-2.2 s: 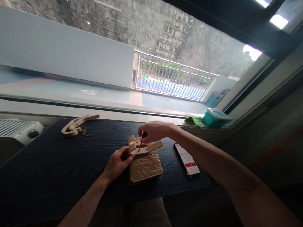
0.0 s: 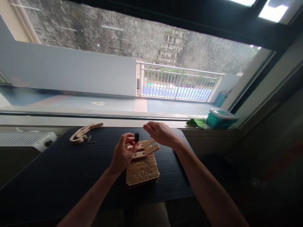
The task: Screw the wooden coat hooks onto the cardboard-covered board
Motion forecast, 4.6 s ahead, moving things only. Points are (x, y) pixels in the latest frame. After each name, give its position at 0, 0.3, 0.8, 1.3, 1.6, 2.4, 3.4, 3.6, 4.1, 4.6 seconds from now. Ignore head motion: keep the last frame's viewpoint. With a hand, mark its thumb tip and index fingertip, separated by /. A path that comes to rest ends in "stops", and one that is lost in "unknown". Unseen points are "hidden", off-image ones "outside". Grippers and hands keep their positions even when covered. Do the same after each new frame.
small black-handled screwdriver: (137, 137) (136, 138) (135, 139) (136, 138) (136, 138) (137, 141) (133, 147) stops
left hand: (138, 143)/(132, 135) (139, 142)/(136, 131) (138, 139)/(135, 130) (140, 139)/(138, 131) (140, 139)/(139, 132) (138, 144)/(140, 143) (131, 159)/(128, 149) stops
right hand: (144, 128)/(147, 134) (155, 147)/(157, 141) (155, 147)/(155, 143) (155, 147)/(155, 143) (155, 148)/(155, 144) (141, 139)/(140, 142) (135, 144)/(136, 146) (132, 149)/(138, 146) (132, 149)/(135, 147) (130, 150)/(132, 148)

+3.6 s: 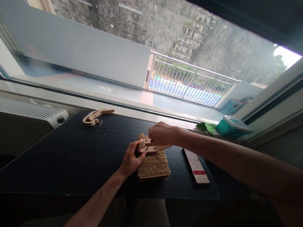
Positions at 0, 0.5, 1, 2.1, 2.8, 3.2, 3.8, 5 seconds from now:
right hand: (151, 143)/(155, 141) (150, 143)/(152, 141) (148, 144)/(148, 141) (147, 143)/(148, 138) (150, 143)/(152, 143) (146, 145)/(147, 140) (153, 139)/(155, 139) (151, 138)/(151, 139)

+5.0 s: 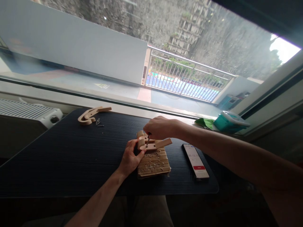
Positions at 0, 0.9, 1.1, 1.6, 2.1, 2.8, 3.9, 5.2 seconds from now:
right hand: (150, 136)/(150, 136) (150, 137)/(149, 134) (153, 132)/(151, 134) (153, 134)/(151, 135) (153, 138)/(157, 137) (153, 139)/(152, 135) (152, 137)/(149, 138) (154, 136)/(149, 138)

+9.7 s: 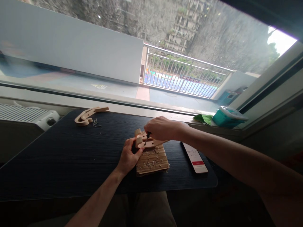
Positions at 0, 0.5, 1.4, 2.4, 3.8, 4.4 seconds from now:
right hand: (152, 135)/(151, 135) (153, 132)/(149, 135) (155, 136)/(149, 130) (152, 134)/(148, 135) (146, 134)/(148, 136) (150, 132)/(147, 134)

